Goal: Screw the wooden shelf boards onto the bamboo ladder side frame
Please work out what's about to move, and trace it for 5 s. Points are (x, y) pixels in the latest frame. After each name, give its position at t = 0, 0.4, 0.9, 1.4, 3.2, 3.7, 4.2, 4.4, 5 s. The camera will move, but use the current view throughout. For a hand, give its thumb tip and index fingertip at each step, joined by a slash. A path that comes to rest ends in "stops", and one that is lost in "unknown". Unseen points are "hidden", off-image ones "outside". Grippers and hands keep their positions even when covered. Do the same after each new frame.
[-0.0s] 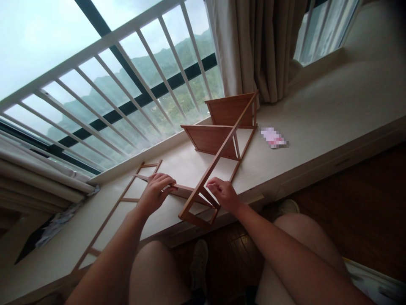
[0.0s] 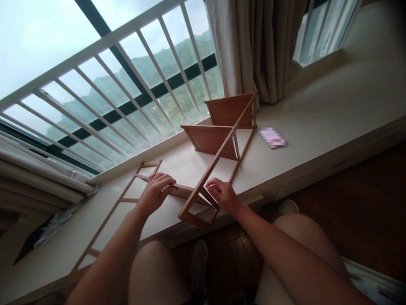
wooden shelf board: (181, 191) (183, 190) (183, 190) (181, 191) hidden hidden (175, 190) (151, 190) (159, 187)
left hand: (175, 187)/(175, 187) (179, 187)/(178, 187) (181, 189)/(179, 187) (178, 189)/(178, 183) outside unknown
right hand: (207, 189)/(206, 189) (198, 200)/(206, 199) (198, 201)/(209, 202) (201, 199)/(209, 203) unknown

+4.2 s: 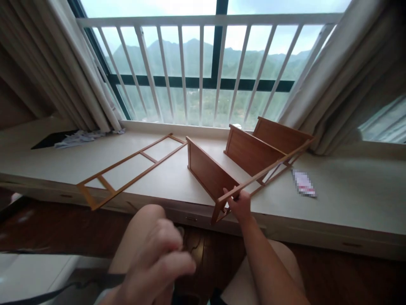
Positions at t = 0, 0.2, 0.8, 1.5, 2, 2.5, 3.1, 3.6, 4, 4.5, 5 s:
wooden shelf board: (209, 172) (203, 160) (205, 162) (198, 159) (195, 160) (196, 162) (198, 162) (201, 157) (204, 158) (203, 158) (201, 160)
small metal screw: hidden hidden hidden hidden (237, 167) hidden hidden hidden hidden (243, 208) (232, 211)
left hand: (183, 270)/(193, 263) (224, 170)/(233, 179) (231, 166)/(239, 170) (232, 170)/(236, 167) (232, 169)/(237, 166) (235, 173)/(237, 173) (235, 175)/(225, 182) (231, 174)/(224, 182) (232, 176)/(227, 183) (233, 178)/(228, 183) (235, 179)/(230, 183)
right hand: (225, 190)/(235, 201) (225, 190)/(233, 200) (224, 189)/(227, 196) (252, 174)/(253, 165) (237, 168)/(236, 168) (276, 186)/(279, 191) (262, 215)/(265, 222) (252, 210)/(252, 213) (249, 211)/(246, 211) (246, 212)/(242, 210) (238, 212)/(237, 212)

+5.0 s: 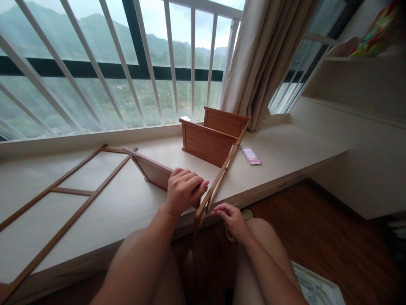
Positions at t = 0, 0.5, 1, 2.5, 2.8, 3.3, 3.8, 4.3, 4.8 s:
small metal screw: (211, 213) (212, 213) (213, 200) (213, 192) stops
left hand: (206, 182)/(201, 188) (205, 182)/(202, 189) (207, 184)/(207, 189) (204, 191)/(210, 185) (204, 190)/(209, 185) (204, 190)/(210, 185) (205, 191)/(212, 185) (211, 201)/(220, 185) (210, 197)/(219, 186)
right hand: (216, 211)/(215, 210) (219, 212)/(217, 210) (222, 201)/(219, 197) (217, 193)/(217, 192) (217, 192)/(217, 192) (218, 193)/(218, 191) (217, 193)/(217, 192) (216, 194)/(216, 194) (215, 192)/(211, 197)

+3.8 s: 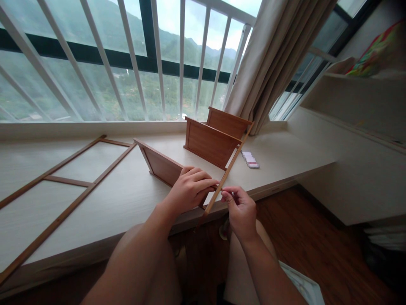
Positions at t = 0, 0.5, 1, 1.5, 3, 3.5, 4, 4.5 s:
metal hex key: hidden hidden hidden hidden (227, 196) (229, 193) (231, 196) (236, 203)
left hand: (213, 189)/(220, 185) (221, 200)/(228, 185) (219, 196)/(227, 186) stops

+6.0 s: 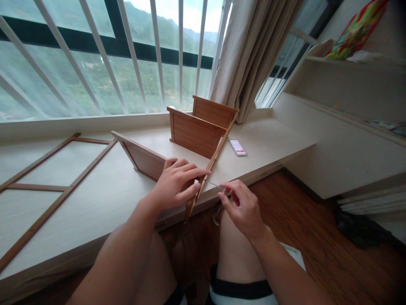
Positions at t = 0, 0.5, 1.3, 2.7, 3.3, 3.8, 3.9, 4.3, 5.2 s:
right hand: (222, 195)/(220, 187) (222, 186)/(215, 196) (222, 185)/(221, 200) (222, 189)/(223, 199) (222, 190)/(218, 192) (220, 193)/(214, 188) (220, 193)/(214, 190) (220, 183)/(219, 199) (221, 189)/(222, 202)

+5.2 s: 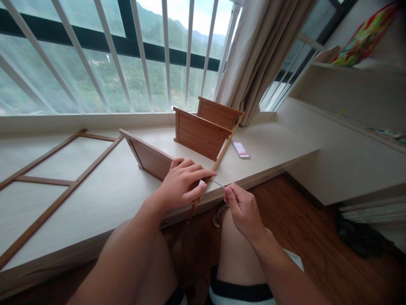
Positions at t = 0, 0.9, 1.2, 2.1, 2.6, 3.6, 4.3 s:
right hand: (227, 191)/(227, 203) (226, 191)/(224, 196) (226, 184)/(229, 201) (230, 184)/(239, 201) (227, 189)/(227, 207) (226, 192)/(224, 197) (230, 184)/(235, 202)

